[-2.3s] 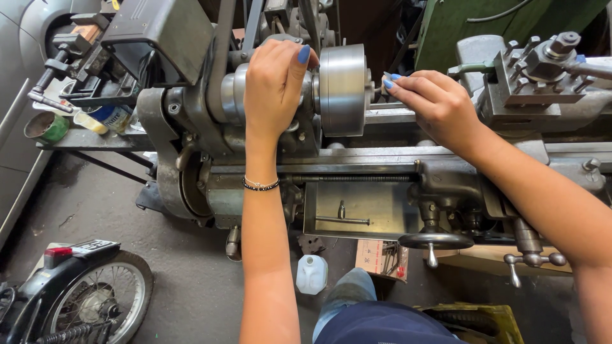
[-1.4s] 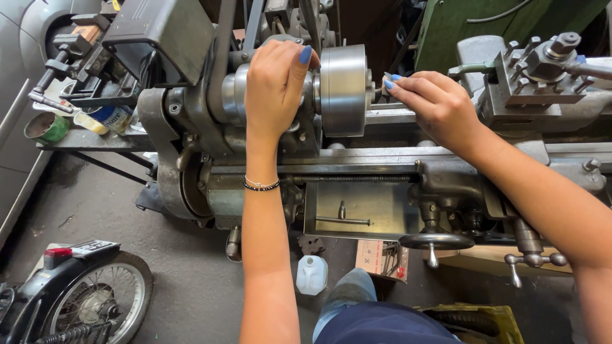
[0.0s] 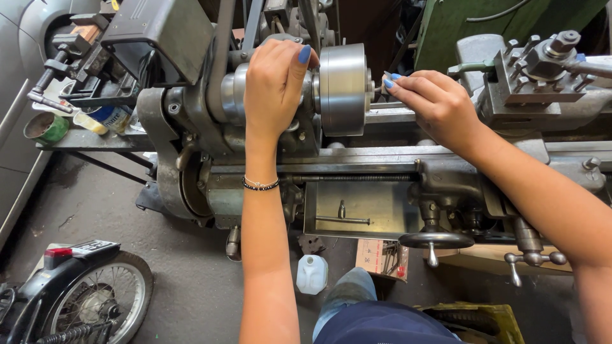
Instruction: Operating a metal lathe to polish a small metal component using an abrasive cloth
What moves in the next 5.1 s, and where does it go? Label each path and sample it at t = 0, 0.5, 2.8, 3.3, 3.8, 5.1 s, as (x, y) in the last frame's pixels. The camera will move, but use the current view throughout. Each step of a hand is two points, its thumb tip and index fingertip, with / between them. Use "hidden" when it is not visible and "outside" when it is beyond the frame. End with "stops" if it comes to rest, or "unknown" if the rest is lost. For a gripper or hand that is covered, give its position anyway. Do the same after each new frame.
small piece of abrasive cloth: (386, 81) (407, 67) hidden (353, 189) stops
T-handle steel chuck key: (342, 218) (342, 218) (342, 218) (338, 215) (350, 209) (395, 203)
left hand: (304, 54)/(313, 70) (305, 58)/(311, 70) (202, 100)/(178, 82) (331, 240)/(330, 233) (336, 217)/(337, 216) (371, 136)/(332, 115)
right hand: (413, 87)/(391, 86) (440, 66)/(417, 60) unknown

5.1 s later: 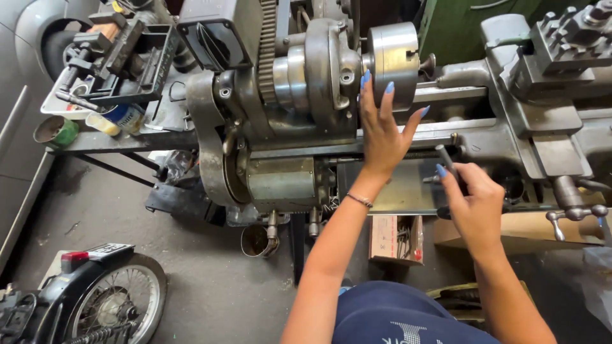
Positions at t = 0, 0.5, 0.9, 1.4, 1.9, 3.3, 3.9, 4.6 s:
T-handle steel chuck key: (449, 170) (405, 184) (386, 191) stops
left hand: (421, 109)/(390, 89) (407, 130)/(390, 106) (384, 195)/(376, 185) (393, 168)/(383, 148) (418, 106)/(383, 92) (413, 63)/(385, 32) (419, 98)/(387, 82) (422, 83)/(386, 42)
right hand: (444, 170)/(447, 173) (388, 196)/(380, 185) (389, 195)/(379, 186) (402, 176)/(394, 158) (385, 87)/(380, 22) (400, 10)/(394, 27) (398, 93)/(383, 26) (393, 42)/(382, 40)

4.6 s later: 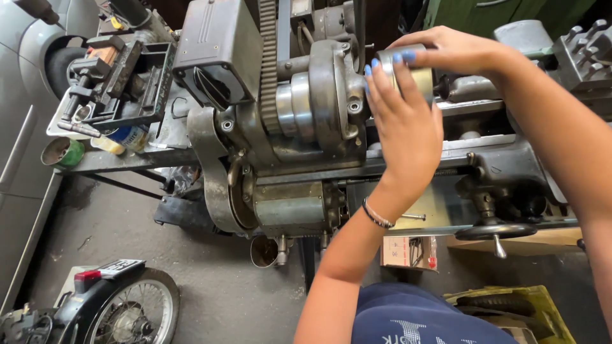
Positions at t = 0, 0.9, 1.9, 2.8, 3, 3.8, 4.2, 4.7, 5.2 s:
T-handle steel chuck key: (407, 216) (407, 216) hidden (433, 70) (407, 55) (397, 51) (395, 74) (391, 74) (413, 86)
round steel lathe chuck: (406, 78) (405, 87) (407, 88) (406, 81) (403, 81) (392, 81) (397, 79) (393, 83) (395, 91)
left hand: (437, 103)/(397, 63) (424, 105)/(398, 66) (393, 199)/(400, 188) (433, 85)/(378, 65) (431, 87)/(371, 70) (416, 104)/(364, 88) (394, 103)/(369, 92) (391, 143)/(374, 112) (416, 68)/(408, 71)
right hand: (404, 60)/(391, 56) (438, 38)/(429, 50) (396, 209)/(393, 207) (434, 56)/(454, 92) (410, 47)/(418, 75) (386, 54)/(411, 55) (394, 79)/(409, 87) (395, 81)/(406, 91) (411, 78)/(420, 91)

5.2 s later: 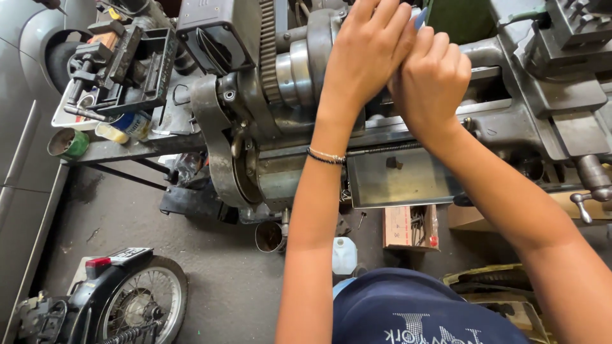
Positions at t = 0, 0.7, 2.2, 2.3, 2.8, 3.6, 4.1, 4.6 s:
T-handle steel chuck key: (413, 38) (409, 44) (419, 45) (412, 49) (414, 68) (413, 65) (413, 54) (414, 46)
left hand: (416, 22)/(408, 28) (416, 13)/(405, 33) (370, 135)/(385, 119) (338, 127)/(353, 113) (412, 34)/(417, 15) (420, 100)/(420, 91) (434, 122)/(422, 137) (420, 130)/(412, 141)
right hand: (412, 37)/(421, 50) (410, 42)/(421, 55) (388, 86)/(377, 75) (384, 99)/(381, 83) (417, 108)/(411, 96) (393, 39)/(394, 12) (377, 61)/(353, 43) (405, 97)/(369, 97)

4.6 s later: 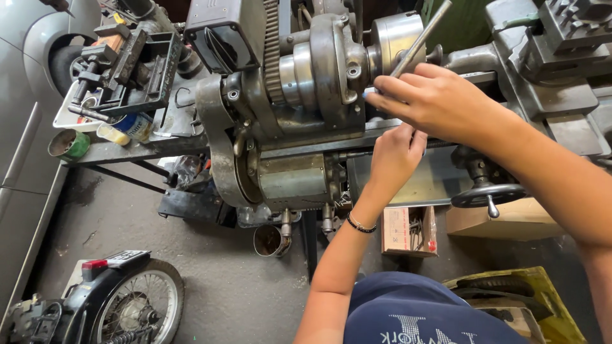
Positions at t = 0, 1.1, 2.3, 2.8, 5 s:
T-handle steel chuck key: (416, 46) (418, 61) (396, 179) (398, 181) (394, 192)
metal engine valve: (436, 55) (436, 55) (436, 55) (436, 55) (478, 39)
left hand: (421, 130)/(413, 140) (412, 80)/(406, 55) (385, 175)/(388, 182) (389, 184)/(388, 177) (452, 202)/(458, 194)
right hand: (406, 96)/(371, 95) (426, 52)/(423, 46) (411, 195)/(416, 191) (404, 192)/(406, 185) (522, 40)/(515, 18)

